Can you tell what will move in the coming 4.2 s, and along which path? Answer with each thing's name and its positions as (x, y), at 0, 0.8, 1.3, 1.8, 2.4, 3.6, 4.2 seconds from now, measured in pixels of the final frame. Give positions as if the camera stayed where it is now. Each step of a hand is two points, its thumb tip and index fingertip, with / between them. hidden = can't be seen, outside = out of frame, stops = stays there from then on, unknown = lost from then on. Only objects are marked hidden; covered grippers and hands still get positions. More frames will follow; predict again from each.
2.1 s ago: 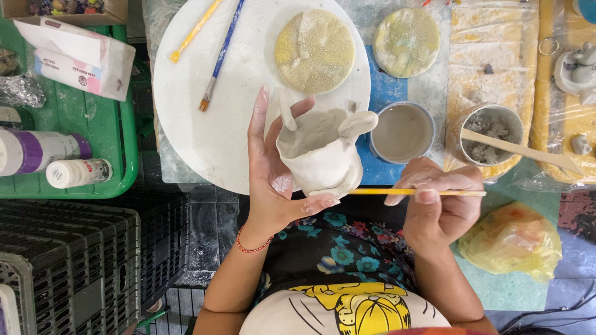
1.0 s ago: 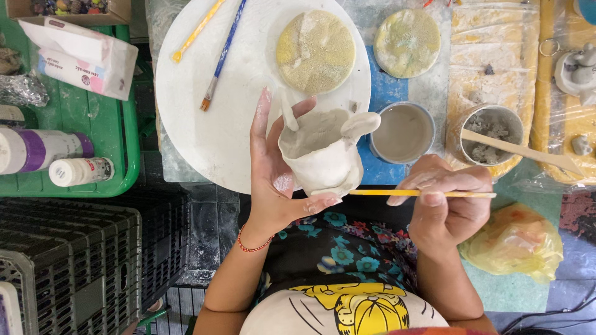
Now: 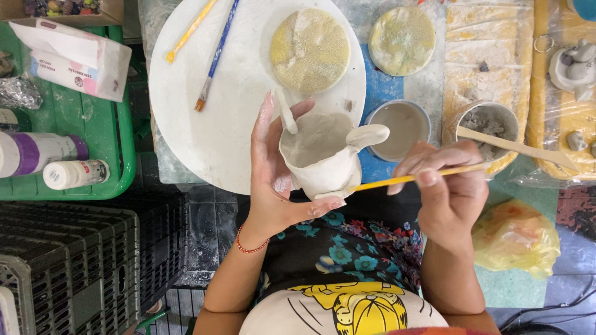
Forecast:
gray clay cup with ears: (321, 155) (320, 154) (314, 148) (299, 139) stops
long thin yellow paintbrush: (417, 177) (413, 188) (447, 147) (408, 131) (397, 124) (432, 149) (390, 176)
right hand: (428, 168)/(432, 170) (424, 180)/(429, 176) (446, 138)/(452, 145) (407, 122)/(413, 133) (398, 115)/(403, 127) (432, 136)/(434, 151) (398, 173)/(405, 170)

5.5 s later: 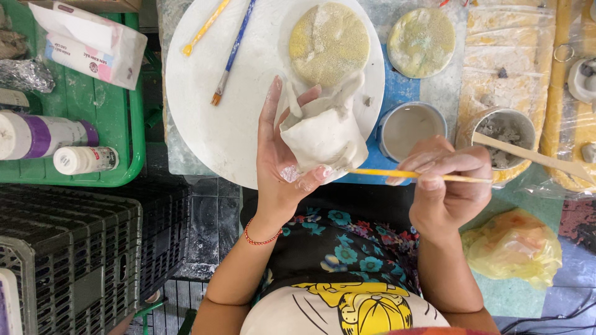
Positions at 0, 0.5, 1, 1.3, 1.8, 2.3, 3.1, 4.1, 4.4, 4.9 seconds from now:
long thin yellow paintbrush: (417, 175) (409, 179) (422, 174) (423, 174) (423, 178) (430, 171) (433, 167) (425, 195) (423, 198) (450, 178)
left hand: (330, 168)/(277, 81) (331, 170)/(277, 84) (329, 168)/(279, 85) (330, 168)/(280, 84) (329, 169)/(284, 85) (330, 170)/(285, 86) (330, 176)/(285, 88) (333, 176)/(285, 91) (333, 177)/(286, 90) (337, 180)/(286, 90)
right hand: (426, 174)/(435, 166) (418, 175)/(429, 170) (425, 174)/(435, 169) (429, 171)/(440, 164) (420, 173)/(428, 173) (435, 164)/(445, 160) (440, 157)/(449, 158) (424, 189)/(427, 190) (412, 190)/(413, 188) (453, 166)/(469, 169)

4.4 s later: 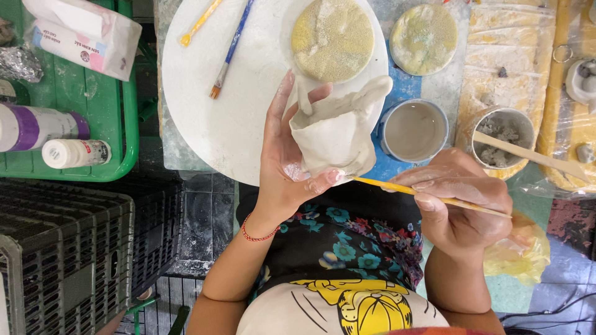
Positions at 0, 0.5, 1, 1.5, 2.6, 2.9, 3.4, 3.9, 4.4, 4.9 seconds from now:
gray clay cup with ears: (332, 136) (334, 135) (333, 136) (331, 136) (332, 138) (331, 138) (331, 141) (334, 143) (337, 147) (345, 157)
long thin yellow paintbrush: (428, 195) (455, 176) (433, 189) (423, 201) (449, 183) (423, 193) (428, 186) (447, 169) (446, 151) (426, 152)
left hand: (337, 173)/(288, 82) (341, 176)/(289, 82) (343, 176)/(289, 82) (342, 176)/(287, 83) (339, 177)/(289, 82) (341, 179)/(289, 82) (340, 182)/(291, 84) (341, 183)/(294, 85) (345, 190)/(297, 87) (347, 207)/(310, 92)
right hand: (417, 187)/(418, 186) (459, 164)/(474, 167) (432, 177)/(435, 178) (425, 194)/(431, 188) (458, 178)/(473, 174) (429, 189)/(443, 185) (437, 179)/(450, 176) (457, 164)/(463, 162) (461, 143)/(460, 147) (440, 143)/(430, 144)

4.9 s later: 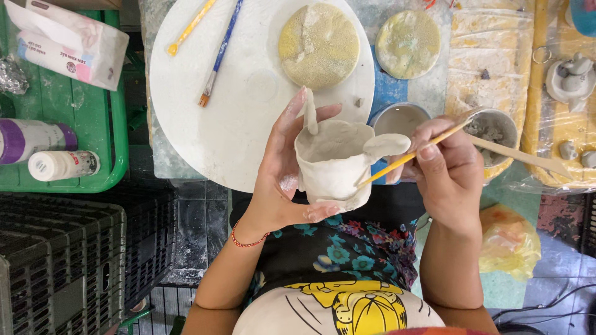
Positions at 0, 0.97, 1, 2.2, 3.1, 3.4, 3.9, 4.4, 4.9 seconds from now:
long thin yellow paintbrush: (413, 154) (427, 153) (425, 153) (422, 153) (427, 170) (435, 172) (435, 185) (452, 182) (424, 166)
right hand: (427, 145)/(418, 147) (436, 148)/(431, 143) (431, 150)/(426, 143) (435, 142)/(430, 147) (435, 165)/(437, 157) (445, 164)/(449, 160) (441, 181)/(451, 171) (453, 182)/(458, 170) (429, 163)/(429, 155)

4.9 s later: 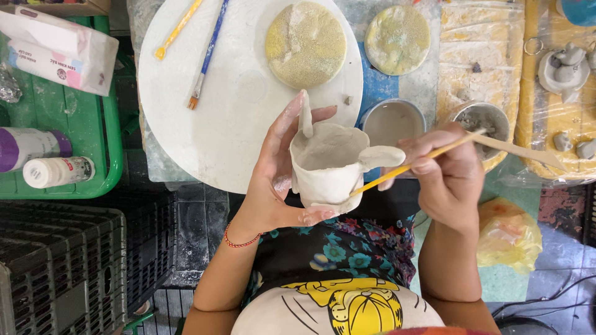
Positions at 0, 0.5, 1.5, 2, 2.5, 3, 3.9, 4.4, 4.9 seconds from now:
gray clay cup with ears: (329, 166) (327, 161) (301, 142) (301, 144) (296, 122) (283, 157) (286, 165) (292, 166) (288, 169)
long thin yellow paintbrush: (415, 163) (454, 151) (458, 158) (459, 158) (441, 147) (422, 150) (371, 222) (356, 214) (348, 222)
left hand: (332, 217)/(296, 104) (331, 206)/(297, 101) (325, 165)/(204, 140) (298, 186)/(269, 99) (302, 171)/(278, 99) (248, 179)/(304, 116) (244, 186)/(310, 99) (251, 187)/(318, 106) (253, 188)/(305, 96)
right hand: (421, 159)/(420, 152) (472, 147)/(461, 151) (472, 152)/(465, 162) (469, 149)/(461, 158) (442, 145)/(447, 145) (410, 148)/(417, 147) (375, 220)/(400, 223) (356, 210)/(375, 214) (349, 211)/(361, 217)

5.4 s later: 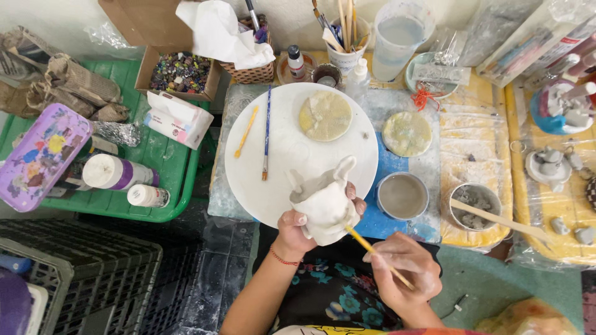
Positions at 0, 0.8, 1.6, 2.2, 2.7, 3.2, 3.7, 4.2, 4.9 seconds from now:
long thin yellow paintbrush: (378, 256) (380, 259) (397, 253) (397, 245) (395, 249) (399, 249) stops
left hand: (301, 218)/(350, 171) (303, 230)/(349, 177) (309, 236)/(350, 162) (310, 235)/(351, 161) (311, 234)/(350, 163) (312, 238)/(350, 166) stops
right hand: (380, 249)/(391, 254) (383, 255)/(398, 258) (398, 248)/(412, 254) stops

